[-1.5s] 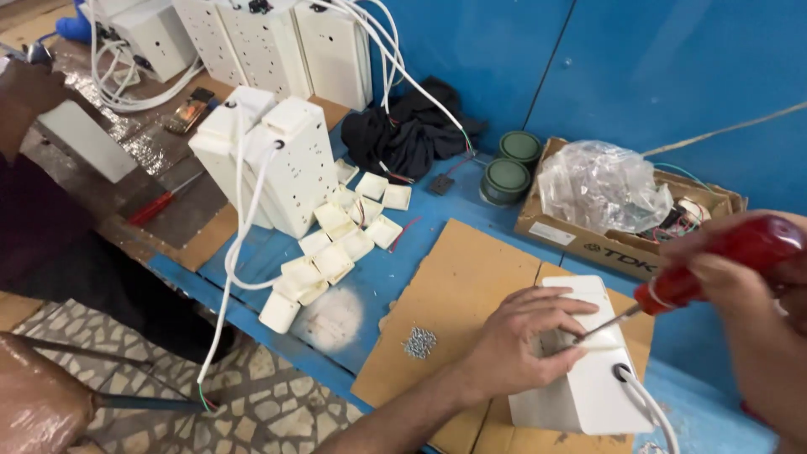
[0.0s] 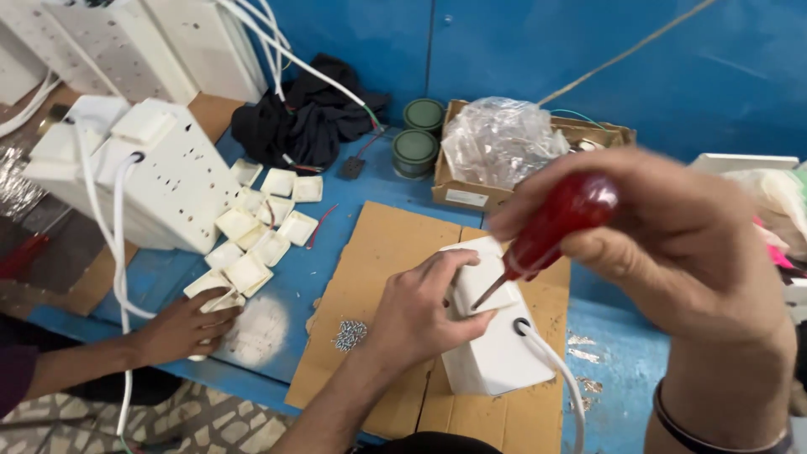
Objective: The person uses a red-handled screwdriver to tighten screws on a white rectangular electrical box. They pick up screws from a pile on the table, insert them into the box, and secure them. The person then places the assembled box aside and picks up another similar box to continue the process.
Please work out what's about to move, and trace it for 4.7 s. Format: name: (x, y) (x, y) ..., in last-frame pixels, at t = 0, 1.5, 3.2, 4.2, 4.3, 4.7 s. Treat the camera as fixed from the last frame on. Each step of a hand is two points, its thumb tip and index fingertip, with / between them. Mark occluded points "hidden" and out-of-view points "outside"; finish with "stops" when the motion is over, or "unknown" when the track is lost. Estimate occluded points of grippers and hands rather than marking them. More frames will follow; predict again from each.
red-handled screwdriver: (536, 246) (517, 234) (756, 286) (702, 383) (668, 375) (608, 347)
white electrical box with cable: (489, 328) (479, 323) (489, 312) (423, 227) (424, 233) (425, 239)
left hand: (489, 313)/(470, 255) (480, 315)/(456, 252) (438, 254)/(448, 217) (445, 265)/(480, 223) (444, 271)/(478, 234) (479, 314)/(480, 302)
right hand: (563, 236)/(540, 184) (517, 250)/(509, 186) outside outside/(781, 323) (757, 333)/(727, 315) (698, 376)/(682, 366)

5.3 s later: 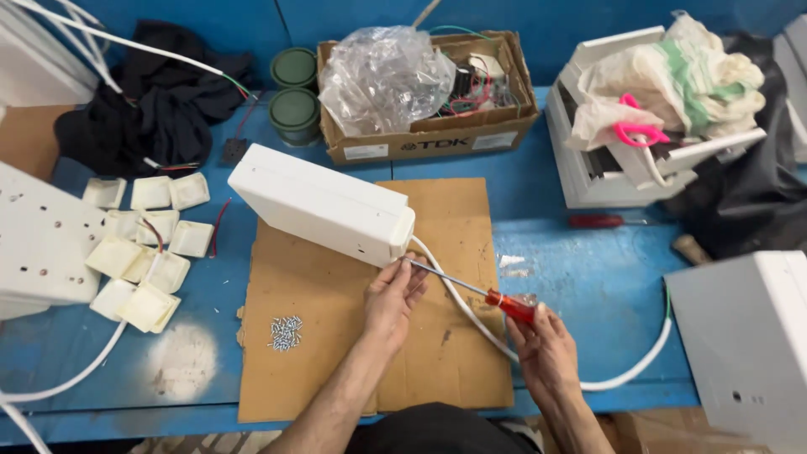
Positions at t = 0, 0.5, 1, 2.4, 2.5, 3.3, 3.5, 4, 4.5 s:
red-handled screwdriver: (489, 298) (468, 308) (471, 291) (479, 284) (478, 283) (476, 288) (476, 290) (472, 283) (479, 284)
left hand: (405, 267)/(411, 259) (390, 265)/(394, 260) (387, 241)/(397, 242) (418, 259)/(428, 262) (420, 259)/(430, 265) (419, 263)/(430, 261) (417, 262)/(428, 259) (412, 259)/(422, 256) (407, 254)/(416, 251)
right hand: (544, 310)/(532, 308) (496, 311)/(482, 325) (486, 306)/(485, 285) (495, 300)/(494, 280) (494, 301)/(493, 277) (488, 307)/(489, 285) (502, 289)/(489, 305) (496, 290)/(488, 286) (496, 296)/(491, 284)

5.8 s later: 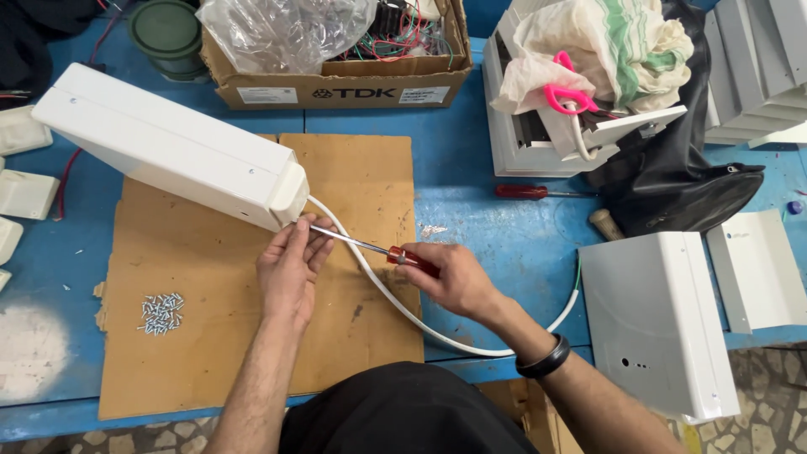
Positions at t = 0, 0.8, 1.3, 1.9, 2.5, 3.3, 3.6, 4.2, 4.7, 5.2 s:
left hand: (298, 223)/(311, 218) (325, 255)/(334, 255) (521, 367)/(513, 345) (466, 323)/(459, 305) (503, 351)/(537, 294) (480, 314)/(476, 287) (481, 304)/(467, 284) (509, 289)/(492, 264) (505, 295)/(495, 273) (435, 272)/(446, 271)
right hand: (399, 272)/(395, 258) (399, 262)/(393, 262) (398, 257)/(391, 256) (423, 260)/(423, 242) (435, 297)/(435, 280) (523, 210)/(502, 213) (508, 188)/(485, 191) (477, 162)/(450, 176) (461, 185)/(445, 198) (419, 186)/(400, 189)

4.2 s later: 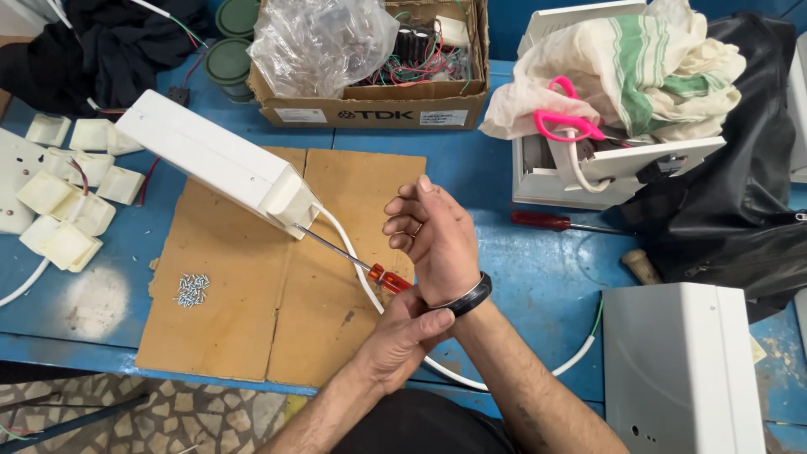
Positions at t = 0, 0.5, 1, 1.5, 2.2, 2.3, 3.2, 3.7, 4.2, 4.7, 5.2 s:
left hand: (446, 314)/(459, 288) (441, 318)/(454, 297) (382, 285)/(410, 287) (292, 316)/(313, 313) (334, 288)/(347, 286) (330, 286)/(343, 284) (313, 236)/(328, 231) (308, 234)/(324, 230) (313, 241)/(325, 240) (313, 235)/(323, 236) (307, 234)/(323, 234)
right hand: (430, 184)/(407, 194) (397, 203)/(388, 214) (391, 202)/(382, 204) (447, 191)/(413, 207) (338, 268)/(354, 248) (339, 274)/(350, 265) (395, 289)/(392, 303) (384, 288)/(390, 269) (376, 285)/(387, 265) (396, 278)/(392, 297) (393, 284)/(398, 287)

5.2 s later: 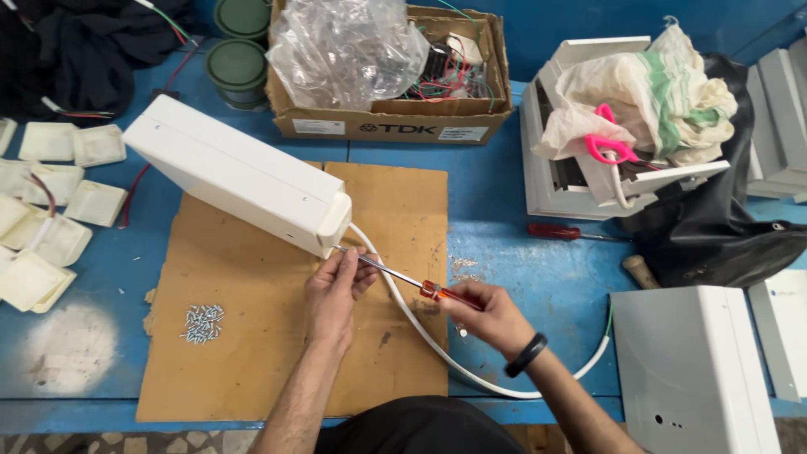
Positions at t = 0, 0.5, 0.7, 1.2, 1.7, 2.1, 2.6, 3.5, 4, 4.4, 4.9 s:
left hand: (351, 252)/(365, 250) (352, 251)/(366, 247) (351, 251)/(364, 247) (350, 251)/(361, 245) (350, 253)/(361, 244) (355, 253)/(368, 251) (352, 257)/(361, 252) (356, 262)/(363, 260) (355, 259)/(362, 258) (369, 265)/(374, 261) (321, 235)/(335, 235)
right hand: (449, 299)/(445, 301) (443, 308)/(455, 296) (443, 305)/(452, 283) (440, 297)/(440, 292) (447, 295)/(437, 305) (434, 298)/(436, 278) (433, 298)/(433, 290) (439, 303)/(438, 285) (447, 309)/(444, 284) (449, 314)/(448, 297) (445, 295)/(427, 299)

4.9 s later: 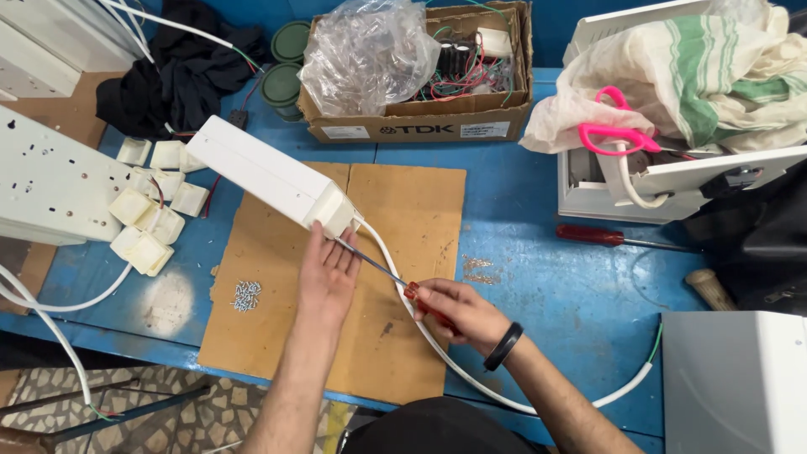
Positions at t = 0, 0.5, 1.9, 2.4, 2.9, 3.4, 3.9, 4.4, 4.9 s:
red-handled screwdriver: (403, 285) (401, 273) (401, 283) (412, 278) (421, 278) (458, 279) (458, 285) (433, 278) (406, 282)
white electrical box with cable: (271, 175) (265, 173) (264, 181) (262, 177) stops
left hand: (319, 228)/(342, 229) (316, 213)/(335, 217) (324, 213)/(342, 224) (322, 211)/(340, 225) (318, 211)/(336, 227) (321, 218)/(337, 228) (323, 232)/(344, 233) (320, 235)/(339, 230) (326, 243)/(341, 230)
right hand: (422, 291)/(412, 294) (411, 293)/(409, 271) (411, 294)/(415, 274) (435, 294)/(433, 283) (443, 283)/(443, 289) (478, 293)/(477, 293) (480, 298)/(480, 300) (452, 291)/(453, 292) (417, 297)/(424, 286)

